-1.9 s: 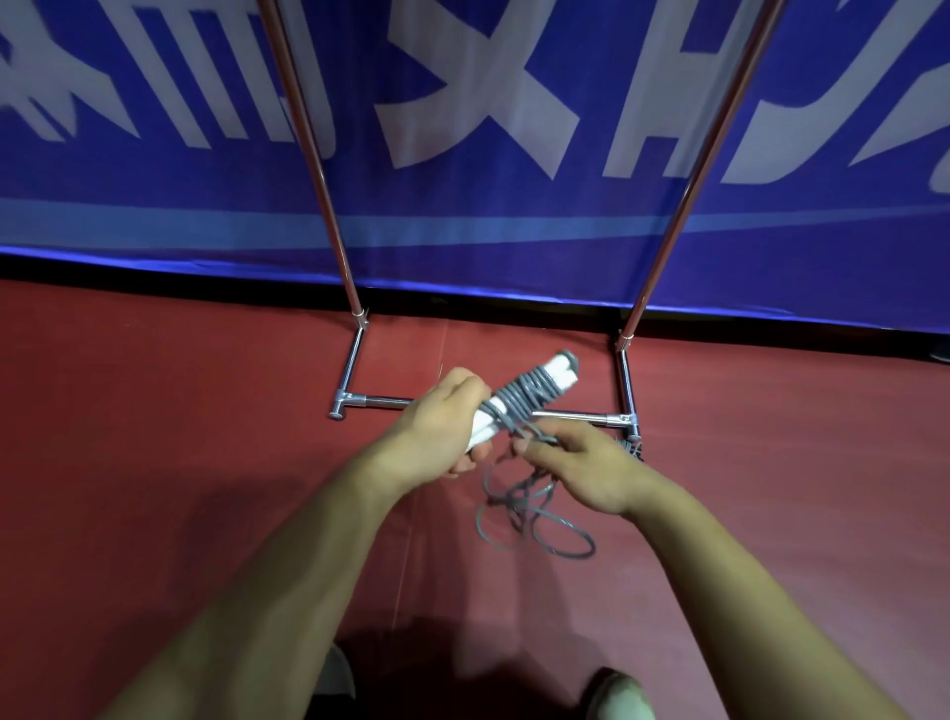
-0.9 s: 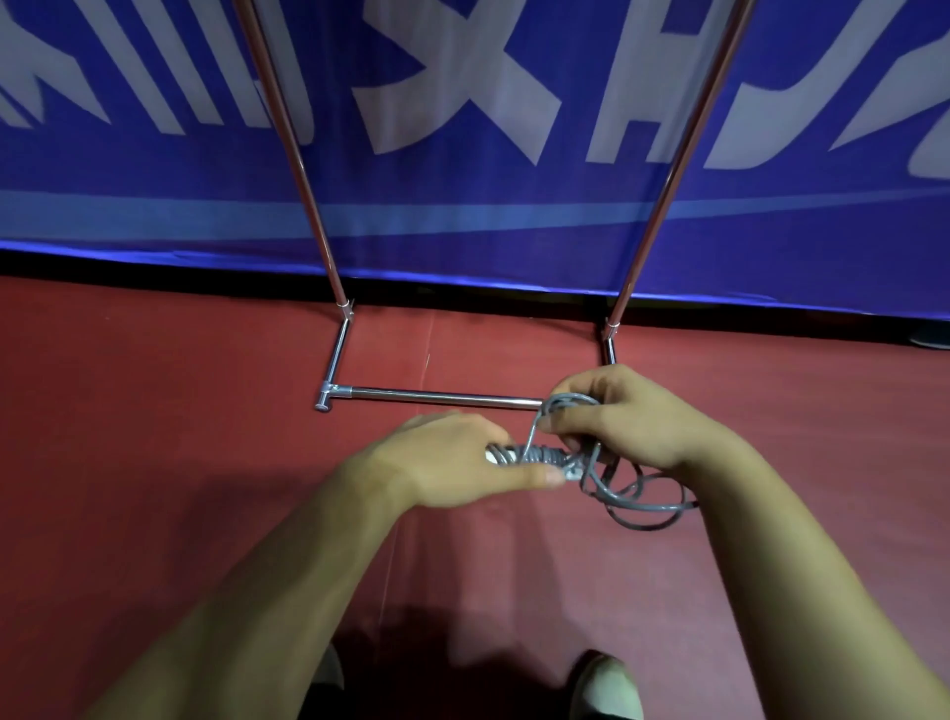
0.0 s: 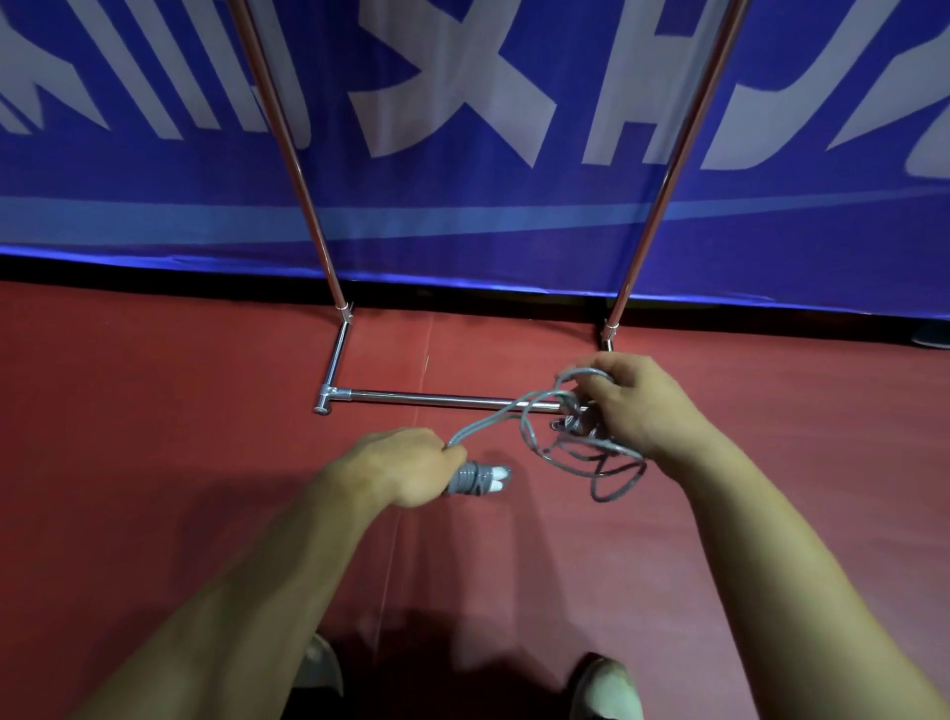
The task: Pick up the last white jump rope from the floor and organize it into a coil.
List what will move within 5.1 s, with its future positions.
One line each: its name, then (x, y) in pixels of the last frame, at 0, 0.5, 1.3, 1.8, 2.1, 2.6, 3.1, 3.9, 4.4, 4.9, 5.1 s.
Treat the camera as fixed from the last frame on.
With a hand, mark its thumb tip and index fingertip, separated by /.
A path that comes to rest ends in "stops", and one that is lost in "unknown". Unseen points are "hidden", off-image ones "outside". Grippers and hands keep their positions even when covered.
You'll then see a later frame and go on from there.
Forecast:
white-handled jump rope with gray cord: (463, 477) (461, 480) (526, 391) (542, 374) (545, 376) (534, 379) (564, 346) (568, 333) (567, 322) (581, 329) (561, 333)
left hand: (455, 446)/(422, 479) (451, 458)/(456, 509) (504, 361)/(521, 427) (518, 366)/(537, 346) (530, 360)/(547, 416) (500, 340)/(484, 432) (479, 352)/(518, 363) (489, 491)/(487, 508) (477, 506)/(455, 512) (412, 512)/(401, 522) (423, 398)/(433, 396)
right hand: (586, 384)/(563, 389) (558, 356)/(567, 345) (504, 360)/(492, 381) (518, 341)/(499, 364) (528, 333)/(522, 368) (534, 323)/(487, 330) (562, 315)/(542, 311) (570, 291)/(561, 304) (567, 279)/(558, 292) (584, 292)/(582, 306) (554, 298)/(544, 306)

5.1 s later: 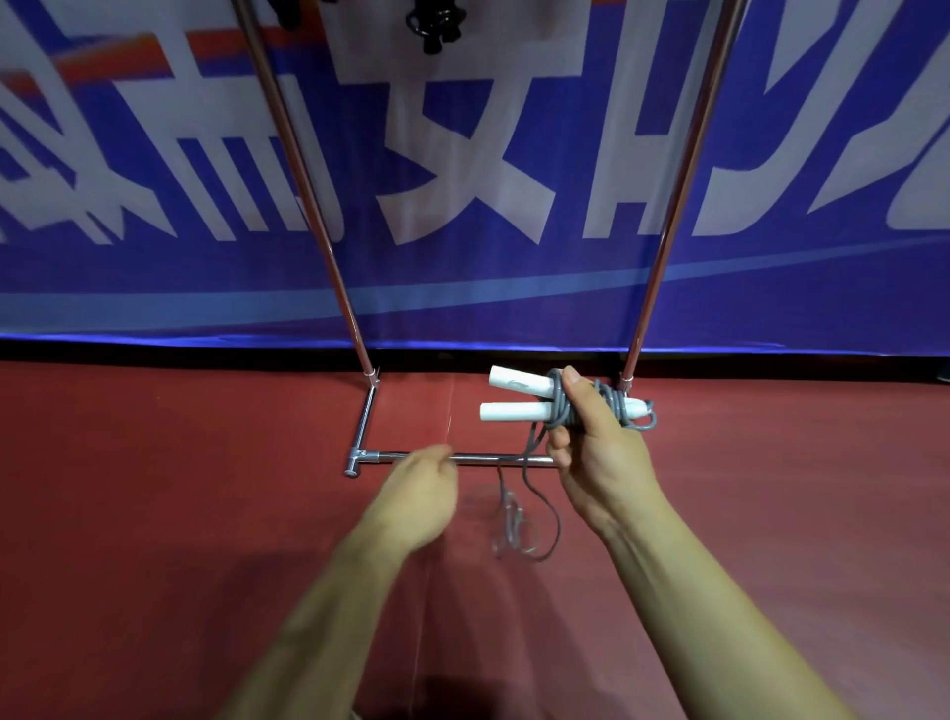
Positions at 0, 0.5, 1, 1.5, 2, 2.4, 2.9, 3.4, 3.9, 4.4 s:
white-handled jump rope with gray cord: (568, 402) (567, 428) (561, 477) (594, 406) (574, 472) (566, 449) (571, 442) (578, 455) (583, 424) (583, 408)
left hand: (449, 463)/(458, 460) (545, 448)/(534, 468) (554, 480)/(522, 483) (565, 460)/(558, 479) (556, 462)/(521, 469) (538, 403)/(528, 448) (546, 474)/(533, 487) (541, 438)/(526, 468) (546, 461)/(566, 468) (551, 457)/(549, 470)
right hand: (560, 372)/(551, 379) (537, 416)/(537, 417) (532, 456)/(557, 474) (587, 379)/(572, 385) (550, 454)/(575, 466) (559, 412)/(542, 442) (553, 424)/(561, 437) (564, 417)/(574, 448) (592, 381)/(569, 396) (585, 378)/(569, 381)

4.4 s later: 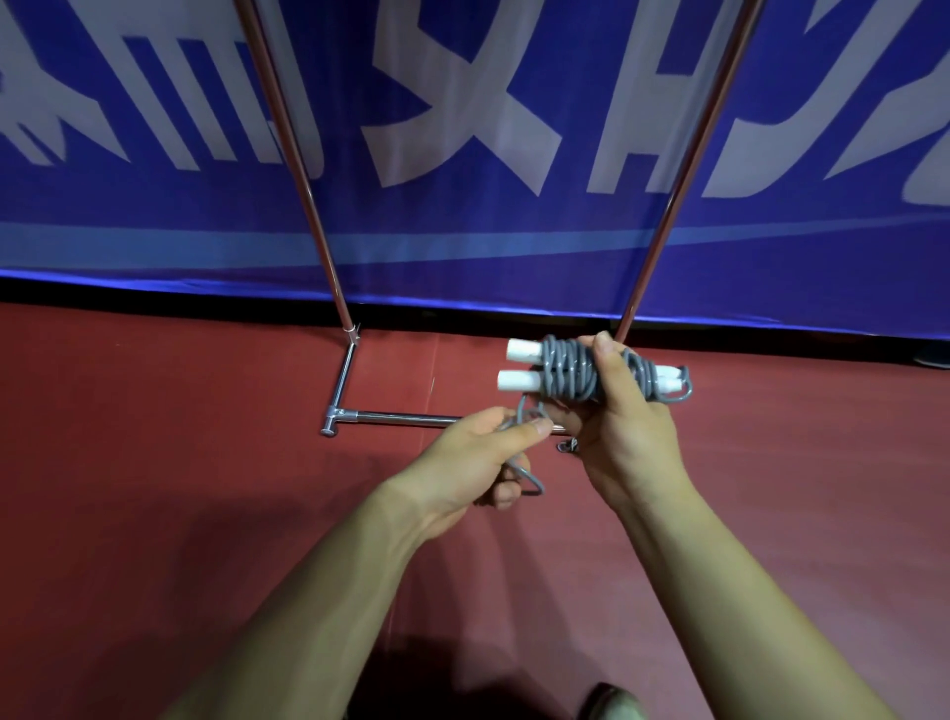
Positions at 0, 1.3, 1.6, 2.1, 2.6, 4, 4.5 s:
white-handled jump rope with gray cord: (588, 373) (610, 369) (606, 368) (607, 381) (608, 377) (643, 374) (652, 381)
left hand: (549, 424)/(546, 437) (527, 412)/(532, 431) (544, 418)/(532, 444) (515, 467)/(508, 522) (542, 401)/(541, 410) (479, 369)/(507, 373) (504, 382)/(509, 419)
right hand: (596, 338)/(574, 342) (619, 333)/(593, 347) (613, 332)/(590, 344) (613, 339)/(597, 355) (616, 341)/(602, 353) (652, 339)/(619, 345) (663, 347)/(630, 355)

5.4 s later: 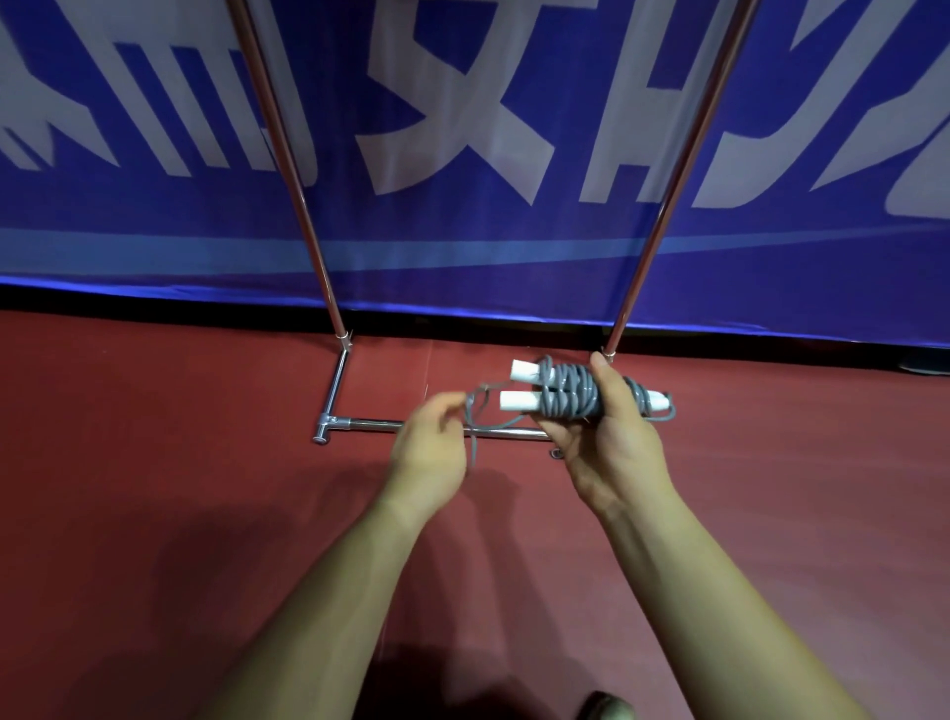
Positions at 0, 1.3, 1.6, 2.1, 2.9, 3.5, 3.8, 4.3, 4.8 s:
white-handled jump rope with gray cord: (582, 392) (556, 448) (553, 395) (583, 392) (592, 388) (571, 391) (570, 403) (567, 412) (570, 421)
left hand: (455, 419)/(471, 397) (538, 403)/(520, 448) (496, 411)/(519, 396) (521, 419)/(538, 440) (506, 397)/(504, 396) (491, 399)/(479, 392) (502, 411)/(500, 403) (505, 417)/(500, 418) (528, 421)/(535, 415)
right hand: (584, 356)/(569, 366) (530, 412)/(504, 433) (561, 353)/(517, 367) (590, 351)/(578, 371) (594, 353)/(585, 356) (573, 356)/(567, 360) (572, 366)/(537, 372) (562, 371)/(534, 378) (561, 373)/(533, 389)

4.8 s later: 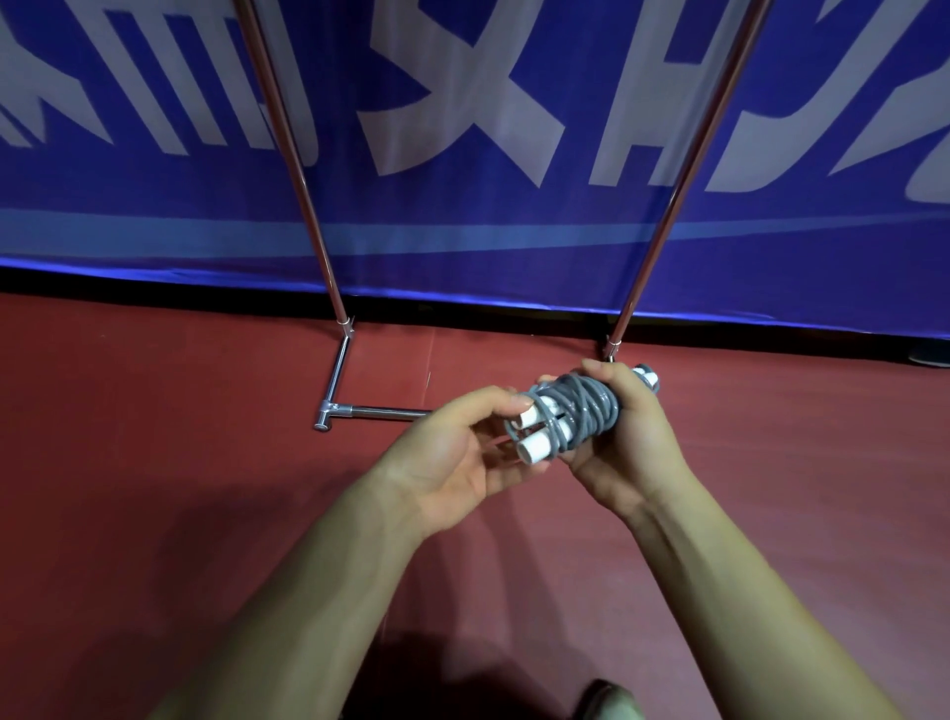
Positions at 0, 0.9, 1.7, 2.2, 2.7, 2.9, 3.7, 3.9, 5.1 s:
white-handled jump rope with gray cord: (582, 410) (578, 400) (580, 402) (561, 398) (541, 391) (535, 412) outside outside (565, 372)
left hand: (539, 409)/(546, 404) (492, 368)/(521, 384) (539, 407)/(554, 412) (545, 440)/(543, 382) (542, 384)/(532, 381) (526, 371)/(545, 367) outside outside (516, 403)/(530, 429)
right hand: (572, 361)/(543, 377) (578, 356)/(559, 362) (569, 363)/(565, 369) (561, 381)/(548, 378) (545, 366)/(543, 365) (535, 377)/(549, 373) outside outside (571, 358)/(564, 362)

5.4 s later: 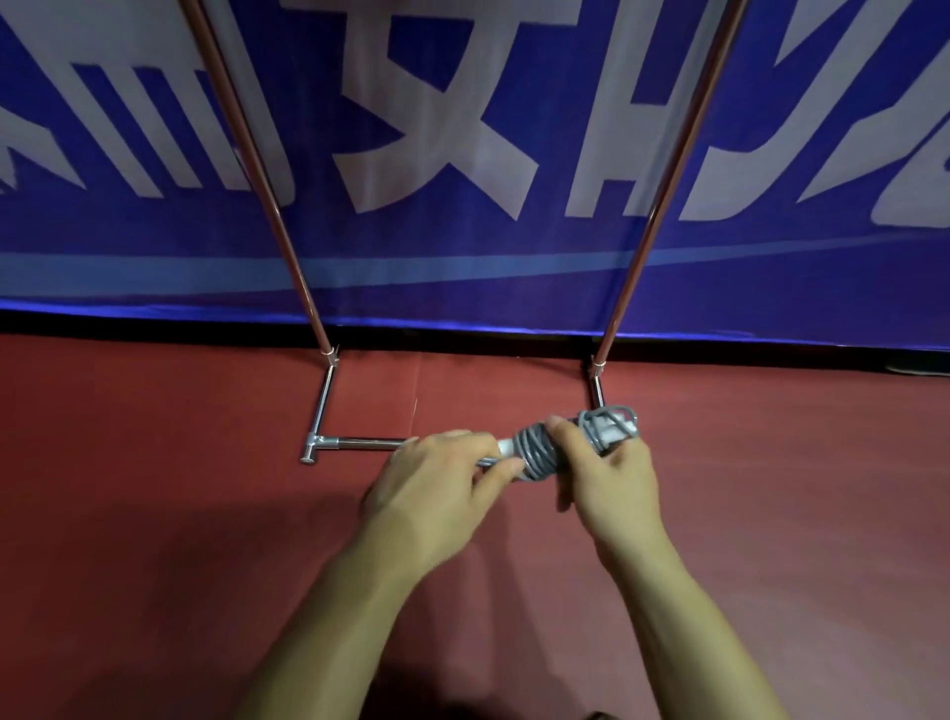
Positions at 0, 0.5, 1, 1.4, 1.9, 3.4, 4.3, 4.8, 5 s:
white-handled jump rope with gray cord: (557, 444) (544, 411) (558, 501) (527, 423) (524, 423) (549, 402) (542, 409) (528, 418) (521, 418)
left hand: (518, 453)/(491, 468) (476, 425)/(495, 450) (524, 519)/(506, 529) (459, 434)/(484, 439) (476, 475)/(489, 462) (463, 408)/(465, 406) (475, 415)/(478, 416) (481, 419)/(466, 375) (478, 415)/(458, 375)
right hand: (555, 418)/(568, 462) (557, 392)/(536, 400) (556, 456)/(568, 489) (540, 397)/(524, 410) (507, 416)/(522, 415) (572, 374)/(556, 387) (561, 388)/(538, 401) (543, 392)/(527, 403) (536, 391)/(510, 401)

